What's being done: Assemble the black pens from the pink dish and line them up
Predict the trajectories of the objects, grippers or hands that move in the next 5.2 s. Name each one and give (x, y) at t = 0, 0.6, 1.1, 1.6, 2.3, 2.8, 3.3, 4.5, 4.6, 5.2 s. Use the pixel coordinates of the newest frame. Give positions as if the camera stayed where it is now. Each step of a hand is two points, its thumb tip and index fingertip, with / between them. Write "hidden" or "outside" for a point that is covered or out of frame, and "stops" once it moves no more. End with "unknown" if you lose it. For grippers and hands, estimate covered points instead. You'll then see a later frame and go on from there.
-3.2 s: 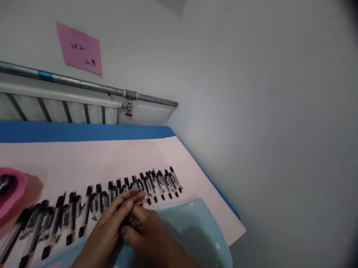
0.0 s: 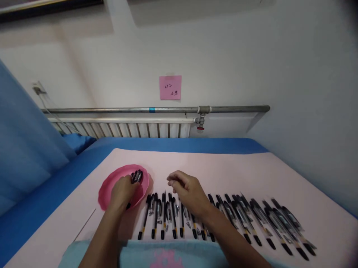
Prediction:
black pen with clear barrel: hidden (162, 184) (165, 165) (165, 159) (167, 198) (167, 199) (166, 201) (172, 205) (174, 209) (175, 206)
black and clear pen cap: hidden hidden hidden hidden hidden hidden hidden (151, 180) (150, 183) (154, 195)
left hand: (138, 182)/(134, 185) (151, 178)/(151, 178) (146, 176)/(145, 178) (147, 178)/(149, 182) (165, 190)/(163, 181) (167, 191)/(164, 182) (167, 194)/(165, 184) (148, 175)/(155, 172) (146, 173)/(151, 172) (158, 180)/(163, 179)
right hand: (172, 181)/(166, 182) (161, 194)/(154, 193) (178, 176)/(175, 176) (177, 163)/(176, 163) (184, 201)/(182, 201) outside outside (169, 197)/(166, 204) (167, 201)/(166, 206) (170, 194)/(168, 199)

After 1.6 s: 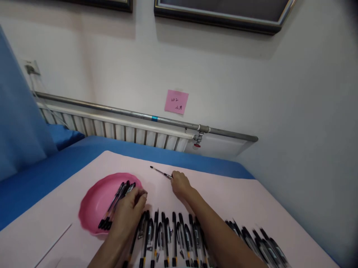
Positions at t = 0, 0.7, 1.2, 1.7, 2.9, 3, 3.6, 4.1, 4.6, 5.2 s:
black pen with clear barrel: (162, 173) (170, 222) (170, 224) (171, 228) (175, 231) (177, 236) (177, 232) (167, 227) (167, 226) (167, 222)
black and clear pen cap: hidden hidden hidden hidden (152, 197) (149, 201) (152, 216) hidden hidden hidden
left hand: (145, 194)/(146, 198) (168, 212)/(165, 200) (172, 215)/(167, 202) (173, 218)/(169, 205) (149, 191)/(156, 188) (147, 189)/(152, 187) (159, 198)/(162, 197) (152, 193)/(152, 194) stops
right hand: (173, 178)/(172, 178) (187, 227)/(184, 227) outside unknown

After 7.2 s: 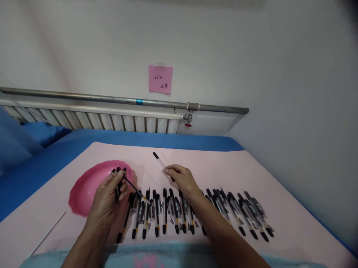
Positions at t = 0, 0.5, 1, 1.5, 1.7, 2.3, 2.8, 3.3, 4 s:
black pen with clear barrel: (163, 165) (152, 169) (151, 172) (149, 176) (145, 175) stops
thin black ink refill: (135, 188) (133, 189) (136, 190) (136, 190) (136, 193) (160, 170) (155, 176) stops
black and clear pen cap: (117, 191) (112, 190) (115, 190) (114, 192) (116, 193) (122, 194) (122, 195) stops
left hand: (124, 172)/(123, 174) (121, 171)/(119, 175) (125, 172)/(123, 175) (127, 172)/(124, 175) (129, 173)/(127, 175) (134, 183)/(133, 175) stops
right hand: (166, 168)/(165, 171) (154, 172)/(154, 175) (154, 175)/(154, 174) (151, 172)/(151, 176) (141, 191)/(138, 195) (161, 174)/(159, 170) (158, 174)/(156, 174) (138, 186)/(133, 185) (161, 181)/(159, 183)

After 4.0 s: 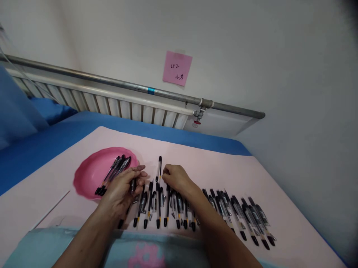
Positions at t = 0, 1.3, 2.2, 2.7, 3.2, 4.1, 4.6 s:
black and clear pen cap: (133, 185) (164, 165) (161, 168) (166, 166) stops
black pen with clear barrel: hidden hidden hidden (113, 166) (138, 160) (139, 172) (138, 173)
black and clear pen cap: hidden hidden hidden hidden (133, 148) (110, 167) (109, 162)
left hand: (141, 173)/(142, 167) (118, 156)/(118, 153) (104, 160)/(104, 157) (123, 171)/(119, 172) (138, 160)/(140, 158) (121, 152)/(123, 152) (124, 152)/(125, 155)
right hand: (166, 175)/(164, 176) (165, 169)/(166, 164) (165, 168)/(164, 172) (167, 165)/(166, 169) (142, 177)/(140, 180) (143, 181)/(143, 186) (139, 184)/(142, 182)

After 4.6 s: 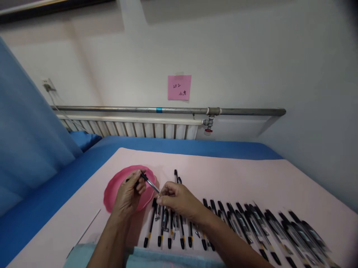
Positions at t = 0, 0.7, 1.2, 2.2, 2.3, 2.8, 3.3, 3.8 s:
black pen with clear barrel: (156, 190) (157, 188) (158, 188) (159, 188) (159, 189) (186, 175) (183, 183) (182, 184)
thin black ink refill: hidden hidden hidden hidden hidden (148, 180) (156, 186) (157, 188)
black and clear pen cap: (131, 181) (132, 182) (133, 182) (133, 182) (133, 182) (121, 183) (131, 183) (135, 184)
left hand: (142, 171)/(143, 173) (142, 171)/(144, 172) (143, 170)/(145, 169) (148, 172)/(147, 173) (147, 173)/(146, 173) (133, 172)/(131, 172) (143, 174)/(142, 174) (147, 175)/(146, 176)
right hand: (158, 201)/(161, 198) (158, 193)/(160, 195) (156, 192)/(161, 192) (161, 190)/(162, 195) (161, 191)/(161, 197) (188, 178)/(187, 181) (185, 184)/(184, 182) (184, 184)/(183, 183)

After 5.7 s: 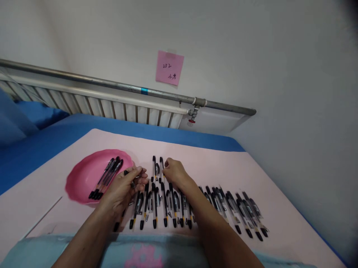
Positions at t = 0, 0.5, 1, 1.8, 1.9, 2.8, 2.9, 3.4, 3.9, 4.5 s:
black and clear pen cap: (129, 176) (129, 177) (130, 178) (131, 177) (130, 177) (130, 177) (130, 178) (147, 171) (165, 169) (165, 168)
left hand: (143, 168)/(145, 170) (143, 168)/(144, 172) (140, 168)/(144, 168) (144, 167)/(146, 170) (144, 167)/(146, 170) (143, 169)/(145, 171) (143, 169)/(145, 171) (143, 164)/(149, 162) (114, 158)/(113, 157) (105, 171)/(102, 173)
right hand: (166, 169)/(164, 166) (166, 169)/(163, 167) (144, 180)/(140, 181) (169, 176)/(169, 181) (168, 175)/(168, 181) (166, 176)/(165, 180) (167, 173)/(166, 178) (148, 175)/(145, 174) (167, 167)/(167, 168) (170, 167)/(168, 169)

